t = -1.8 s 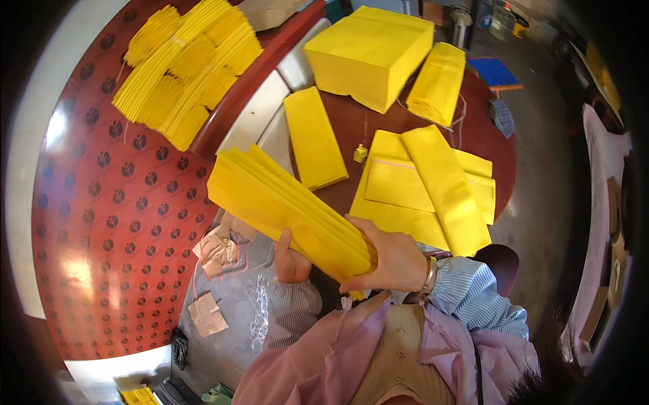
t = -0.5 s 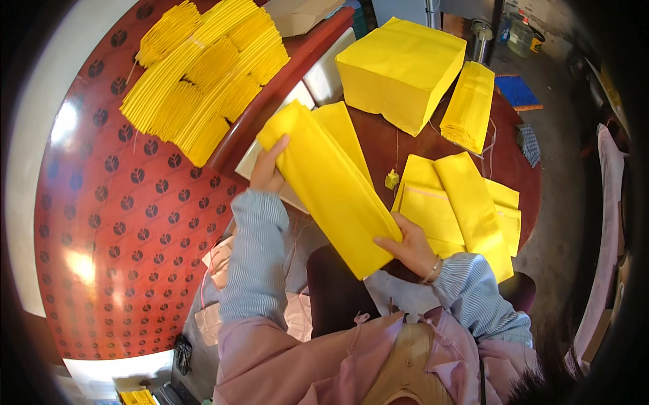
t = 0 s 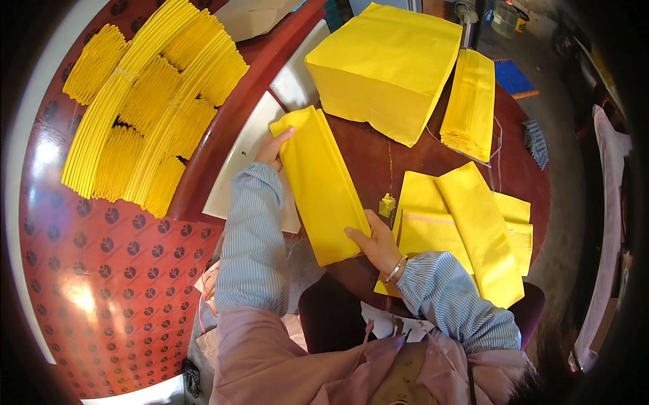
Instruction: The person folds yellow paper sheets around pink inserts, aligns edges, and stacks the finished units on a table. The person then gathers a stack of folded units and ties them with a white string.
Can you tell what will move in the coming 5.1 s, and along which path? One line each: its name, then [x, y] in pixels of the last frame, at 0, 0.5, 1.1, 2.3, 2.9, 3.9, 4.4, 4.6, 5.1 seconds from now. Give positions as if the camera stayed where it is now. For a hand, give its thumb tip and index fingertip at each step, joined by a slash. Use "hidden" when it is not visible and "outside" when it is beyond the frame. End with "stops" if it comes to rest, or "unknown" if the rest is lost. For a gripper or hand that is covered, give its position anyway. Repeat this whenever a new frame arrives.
stack of folded yellow paper: [320, 187] [321, 183] [322, 184] [333, 190] [329, 183] [325, 184] stops
left hand: [290, 127]/[292, 127] [293, 122]/[297, 122] [291, 122]/[289, 124] [356, 157]/[331, 124] [295, 202]/[307, 185] [299, 226]/[308, 220] [296, 223]/[303, 224] [299, 226]/[307, 222] [292, 225]/[298, 218]
right hand: [347, 229]/[351, 217] [343, 225]/[348, 214] [350, 225]/[354, 215] [335, 237]/[321, 217] [373, 180]/[367, 170] [367, 208]/[360, 208] [349, 211]/[363, 220] [345, 217]/[361, 220] [351, 208]/[358, 221]

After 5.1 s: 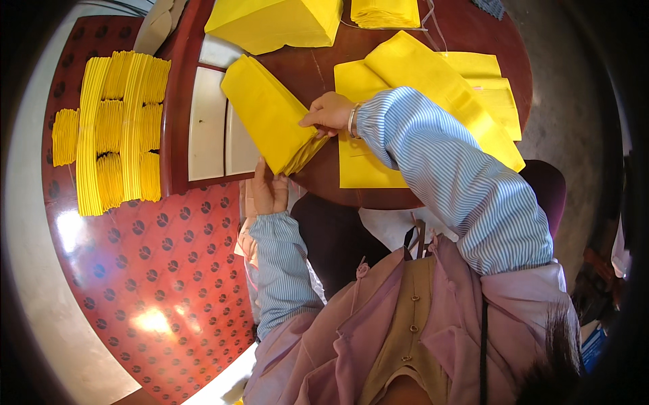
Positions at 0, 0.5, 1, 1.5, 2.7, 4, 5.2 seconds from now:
folded yellow paper sheet: [444, 91] [444, 91] [444, 91] [444, 91] [444, 108] [453, 110] [428, 120]
folded yellow paper with pink insert: [497, 106] [497, 106] [497, 106] [497, 106] [497, 106] [497, 106] [430, 121]
left hand: [260, 159]/[265, 151] [264, 158]/[270, 152] [271, 153]/[278, 149] [273, 143]/[281, 140] [270, 155]/[251, 156] [461, 158]/[458, 154] [350, 128]/[335, 129]
right hand: [297, 122]/[312, 131] [312, 127]/[322, 123] [301, 127]/[320, 125] [302, 118]/[319, 125] [396, 77]/[390, 74] [513, 146]/[506, 143] [497, 96]/[501, 95]

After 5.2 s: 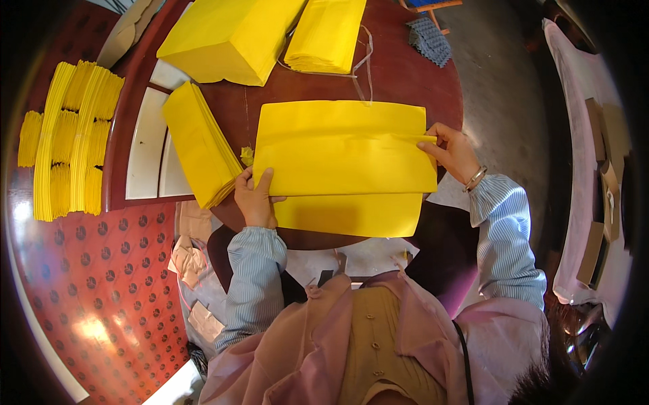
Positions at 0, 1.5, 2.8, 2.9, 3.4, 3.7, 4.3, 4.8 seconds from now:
stack of folded yellow paper: [201, 145] [201, 145] [216, 140] [216, 141] [209, 140] [208, 139] [222, 140] [253, 186]
folded yellow paper sheet: [345, 165] [376, 186] [213, 139] [213, 140] hidden hidden hidden hidden
folded yellow paper with pink insert: [345, 167] [360, 206] hidden hidden hidden hidden hidden hidden
left hand: [268, 168]/[256, 166] [339, 187]/[339, 168] [174, 134]/[175, 132] [174, 140]/[173, 139] [184, 171]/[198, 158] [190, 172]/[207, 155] [213, 171]/[215, 160] [250, 236]/[241, 223]
right hand: [420, 144]/[426, 142] [424, 214]/[406, 187] [283, 212]/[269, 185] [290, 217]/[274, 189] [265, 173]/[258, 144] [232, 144]/[241, 136] [239, 150]/[249, 131] [278, 230]/[282, 203]

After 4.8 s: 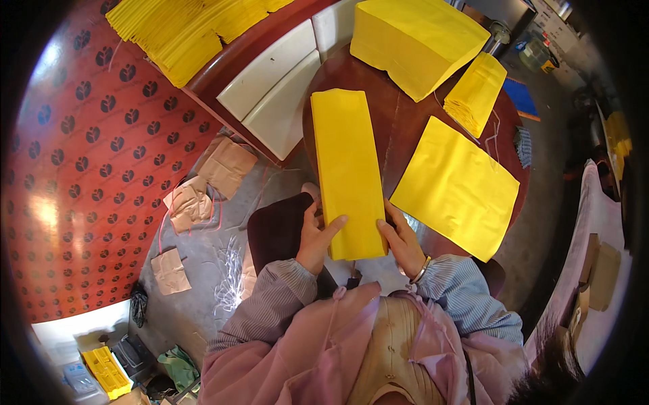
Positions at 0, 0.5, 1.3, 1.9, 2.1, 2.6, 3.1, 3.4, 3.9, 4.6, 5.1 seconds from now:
stack of folded yellow paper: [349, 172] [359, 207] [361, 111] [350, 92] [345, 93] [349, 140] [347, 127] [348, 129] [347, 140] [324, 130] [353, 137]
left hand: [343, 215]/[323, 199] [353, 250]/[356, 236] [354, 124]/[347, 94] [349, 142]/[345, 90] [352, 136]/[345, 84] [317, 129]/[329, 110] [341, 143]/[330, 99] [344, 123]/[338, 107] [334, 106]/[317, 86] [350, 98]/[346, 79] [351, 104]/[344, 80]
right hand: [379, 223]/[382, 202] [390, 230]/[373, 228] [381, 153]/[384, 117] [364, 154]/[380, 106] [361, 151]/[376, 107] [370, 159]/[381, 113] [378, 162]/[387, 111] [363, 137]/[358, 116] [358, 123]/[356, 121] [420, 192]/[426, 169] [370, 216]/[380, 189]

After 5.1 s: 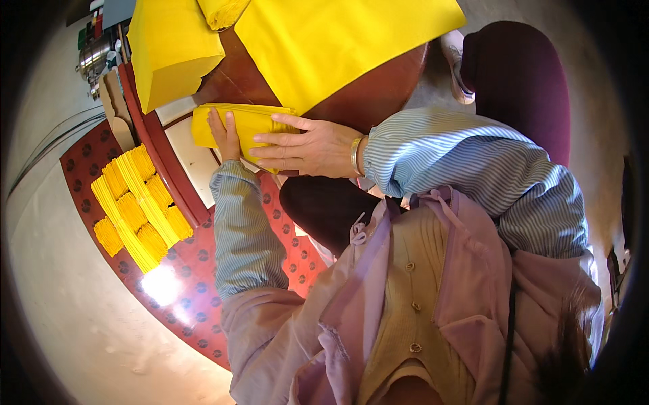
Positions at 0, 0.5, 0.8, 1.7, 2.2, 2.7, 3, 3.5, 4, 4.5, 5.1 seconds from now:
stack of folded yellow paper: [243, 134] [251, 134] [250, 133] [275, 120] [283, 139] [298, 162] [260, 157] [190, 141] [199, 128] [196, 141] [266, 118]
left hand: [228, 113]/[213, 107] [238, 106]/[216, 103] [240, 104]/[216, 100] [253, 125]/[237, 142] [283, 152]/[291, 149] [299, 172]/[303, 153] [255, 169]/[250, 149] [214, 159]/[186, 146] [236, 137]/[199, 141] [207, 156]/[192, 148] [228, 135]/[208, 147]
right hand: [291, 170]/[261, 160] [332, 167]/[300, 147] [310, 129]/[280, 107] [264, 117]/[262, 89] [289, 137]/[285, 109] [279, 161]/[299, 155] [256, 163]/[258, 135] [218, 152]/[185, 119] [240, 139]/[201, 110] [219, 150]/[191, 120] [252, 120]/[258, 90]

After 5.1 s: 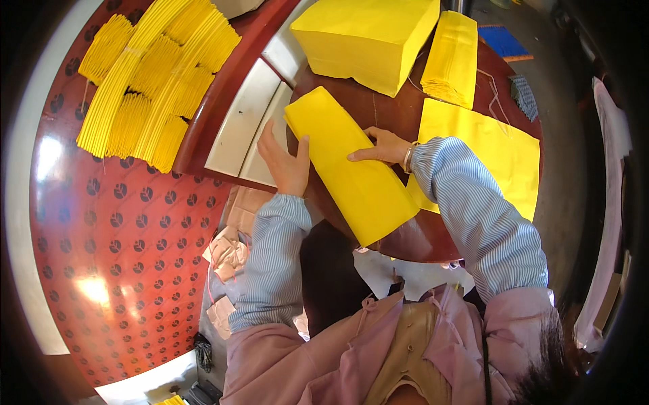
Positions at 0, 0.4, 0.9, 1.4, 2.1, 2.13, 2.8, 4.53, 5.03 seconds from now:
stack of folded yellow paper: [350, 165] [351, 168] [350, 171] [335, 175] [347, 171] [347, 172] [329, 175] [335, 178] [339, 177]
white string: [494, 98] [494, 98] [494, 98] [494, 98] [494, 98] [494, 98] [494, 98] hidden [504, 175]
left hand: [313, 140]/[282, 123] [356, 137]/[337, 108] [356, 139]/[333, 109] [343, 134]/[324, 106] [329, 135]/[319, 109] [329, 135]/[319, 110] [330, 145]/[321, 115] [335, 140]/[324, 109] [339, 139]/[328, 109]
right hand: [350, 158]/[360, 138] [379, 158]/[385, 134] [379, 251]/[367, 223] [404, 246]/[405, 224] [385, 235]/[388, 223] [383, 236]/[385, 225] [491, 156]/[493, 152] unknown

